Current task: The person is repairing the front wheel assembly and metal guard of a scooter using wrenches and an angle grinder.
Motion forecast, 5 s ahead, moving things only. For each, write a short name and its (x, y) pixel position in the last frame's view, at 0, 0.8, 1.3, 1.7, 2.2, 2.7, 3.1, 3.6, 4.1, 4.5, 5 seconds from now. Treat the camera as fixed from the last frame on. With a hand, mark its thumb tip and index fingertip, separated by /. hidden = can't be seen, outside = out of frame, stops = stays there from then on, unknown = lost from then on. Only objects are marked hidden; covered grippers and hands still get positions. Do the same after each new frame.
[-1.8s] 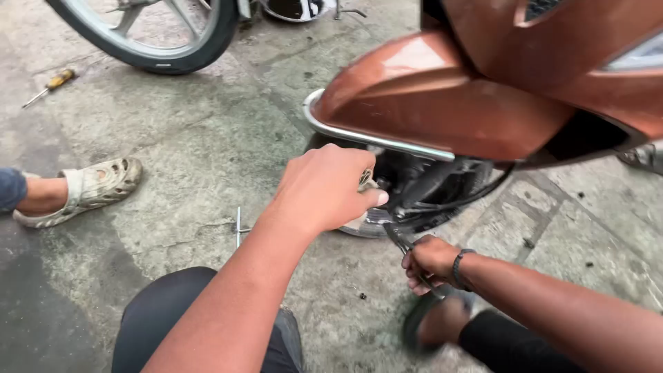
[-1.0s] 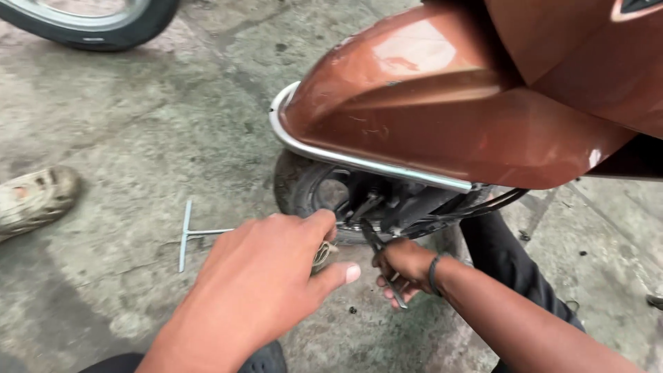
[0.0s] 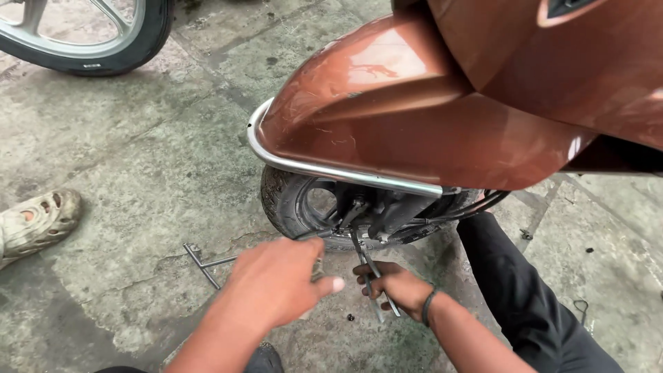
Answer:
metal pliers: (370, 266) (343, 250) (354, 250) (356, 266) (352, 276) (351, 278) (354, 276) (352, 275) (348, 274) (350, 274) (356, 268)
folded beige sandpaper: (316, 269) (350, 277) (353, 280) (358, 295) (332, 297) hidden hidden hidden hidden hidden (338, 295)
left hand: (336, 285)/(308, 262) (353, 261)/(337, 246) (359, 255)/(350, 245) (367, 268)/(368, 276) (324, 288)/(325, 282) (332, 290)/(345, 287) (368, 301)/(355, 287) (374, 302)/(355, 289) (377, 304)/(355, 289) (372, 298)/(355, 289) (342, 286)/(348, 285)
right hand: (374, 295)/(357, 275) (344, 264)/(345, 248) (339, 281)/(349, 277) (348, 292)/(358, 291) (349, 305)/(350, 302) (341, 290)/(347, 293) (338, 289)/(346, 295) (335, 282)/(347, 302) (332, 280)/(343, 300) (332, 282)/(341, 301) (350, 278)/(351, 278)

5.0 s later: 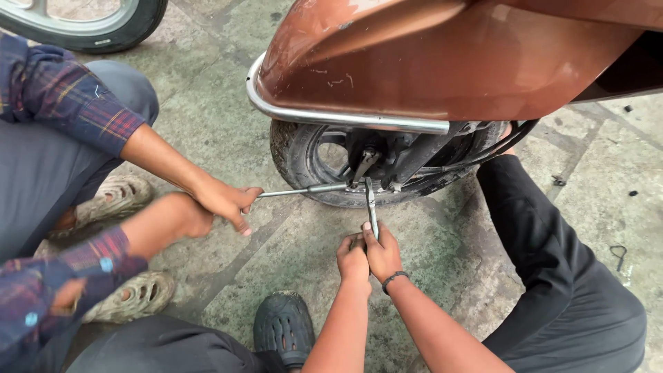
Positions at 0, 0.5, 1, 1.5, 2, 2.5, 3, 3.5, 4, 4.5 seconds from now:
metal pliers: (373, 217) (382, 206) (387, 202) (388, 200) (389, 206) (387, 203) (393, 208) (396, 205) (400, 224) (380, 220)
folded beige sandpaper: (356, 243) (375, 215) (375, 215) (374, 215) (371, 217) (372, 214) (371, 213) (365, 212) (382, 221) (355, 224)
left hand: (360, 234)/(366, 234) (394, 209)/(374, 202) (393, 205)/(377, 196) (390, 205)/(375, 198) (394, 210)/(388, 204) (389, 206)/(385, 202) (395, 207)/(378, 203) (284, 175)/(281, 173) (163, 135)/(204, 144) (248, 236)/(263, 196)
right hand: (367, 225)/(368, 227) (379, 237)/(377, 230) (384, 226)/(383, 212) (377, 223)/(380, 218) (382, 222)/(381, 216) (376, 229)/(393, 214) (400, 233)/(396, 235) (402, 222)/(399, 225) (421, 241)/(404, 232) (378, 234)/(380, 231)

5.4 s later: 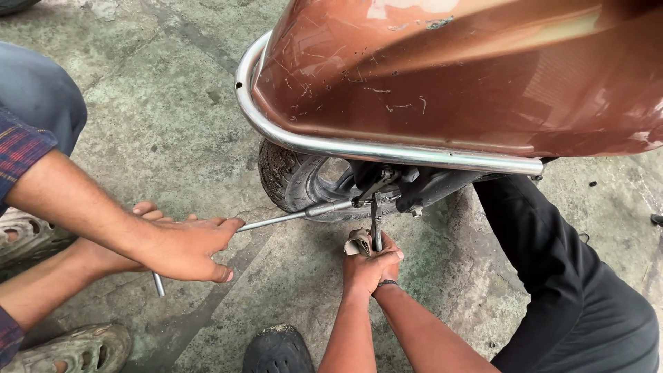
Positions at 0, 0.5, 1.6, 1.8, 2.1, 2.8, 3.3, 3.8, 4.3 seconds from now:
metal pliers: (376, 230) (376, 226) (377, 231) (378, 233) (396, 251) (405, 230) (401, 242) (398, 234) (407, 235)
folded beige sandpaper: (358, 242) (359, 240) (346, 242) (359, 235) (362, 246) (374, 234) (368, 245) (376, 251) (371, 246)
left hand: (288, 266)/(283, 225) (401, 250)/(368, 239) (363, 228)/(371, 233) (373, 229)/(369, 228) (387, 237)/(385, 235) (402, 226)/(406, 224) (388, 231)/(399, 229) (390, 227)/(400, 225) (378, 216)/(388, 220)
right hand: (371, 237)/(365, 233) (372, 238)/(367, 232) (373, 247)/(378, 236) (380, 255)/(383, 243) (408, 264)/(417, 248) (410, 179)/(413, 167) (410, 194)/(391, 175) (399, 180)/(383, 156) (412, 213)/(407, 197)

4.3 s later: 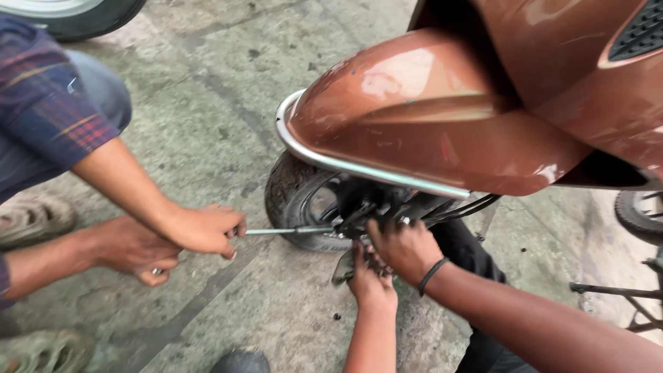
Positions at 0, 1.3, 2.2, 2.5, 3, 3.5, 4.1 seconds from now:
metal pliers: (375, 259) (390, 261) (371, 224) (353, 225) (346, 233) (345, 232) (343, 225)
folded beige sandpaper: (344, 269) (360, 261) (413, 256) (411, 250) (407, 226) (410, 222) (411, 209)
left hand: (352, 243)/(360, 248) (363, 241)/(382, 245) (442, 249)/(415, 220) (423, 229)/(408, 221) (408, 209)/(402, 207) (405, 208)/(406, 209) (395, 200)/(398, 195)
right hand: (381, 239)/(378, 226) (384, 276)/(389, 239) (436, 249)/(425, 229) (400, 249)/(412, 217) (370, 219)/(385, 201) (379, 210)/(389, 203) (382, 207)/(390, 202)

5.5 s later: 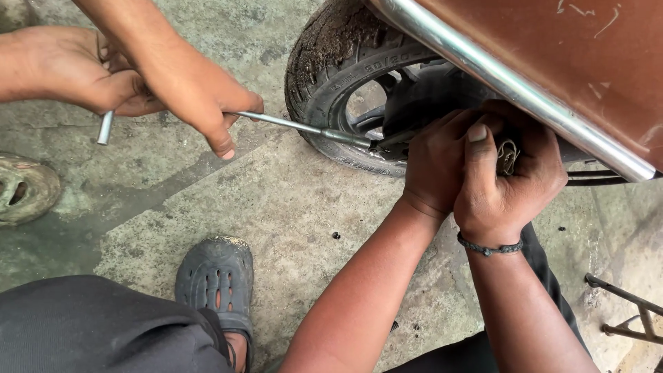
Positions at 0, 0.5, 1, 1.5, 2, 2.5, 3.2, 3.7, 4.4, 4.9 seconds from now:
metal pliers: (396, 146) (392, 143) (388, 146) (388, 152) (388, 153) (390, 154) hidden hidden (406, 161) (407, 160)
folded beige sandpaper: (507, 157) (505, 155) (506, 160) (504, 159) (503, 160) (504, 165) hidden hidden (519, 181) (523, 180)
left hand: (494, 133)/(492, 128) (490, 133)/(487, 131) (487, 137)/(483, 137) (486, 137)/(485, 130) (488, 136)/(485, 132) (490, 139)/(487, 136) (417, 145)/(428, 140) unknown
right hand: (484, 122)/(492, 110) (478, 123)/(485, 112) (469, 128)/(478, 118) (474, 129)/(480, 116) (477, 130)/(483, 114) (476, 135)/(485, 118) (469, 139)/(520, 104) unknown

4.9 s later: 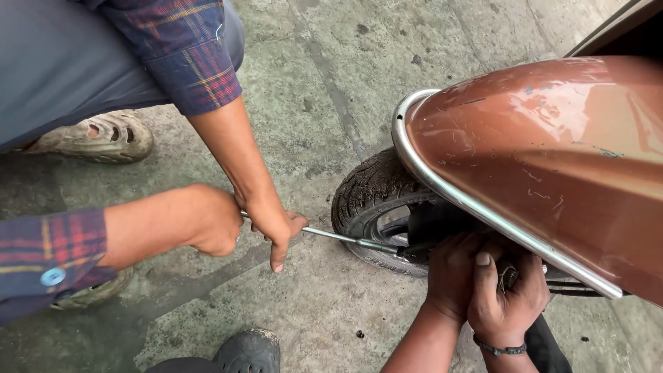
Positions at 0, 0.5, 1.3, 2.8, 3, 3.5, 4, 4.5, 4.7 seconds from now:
metal pliers: (417, 252) (416, 254) (428, 290) (377, 324) (383, 333) (396, 298) (405, 296) stops
folded beige sandpaper: (507, 275) (505, 279) outside hidden hidden hidden hidden hidden hidden
left hand: (502, 254)/(502, 249) (501, 255)/(502, 250) outside/(520, 347) (166, 162)/(178, 155) (176, 191)/(184, 207) (176, 182)/(185, 181) (193, 176)/(198, 213) (186, 172)/(193, 172) (183, 168)/(182, 169)
right hand: (482, 251)/(502, 236) (482, 253)/(500, 241) (459, 270)/(419, 273) (378, 340)/(375, 351) (384, 344)/(381, 348) (388, 333)/(381, 298) (398, 325)/(392, 296) (396, 318)/(388, 306) (399, 318)/(390, 306)

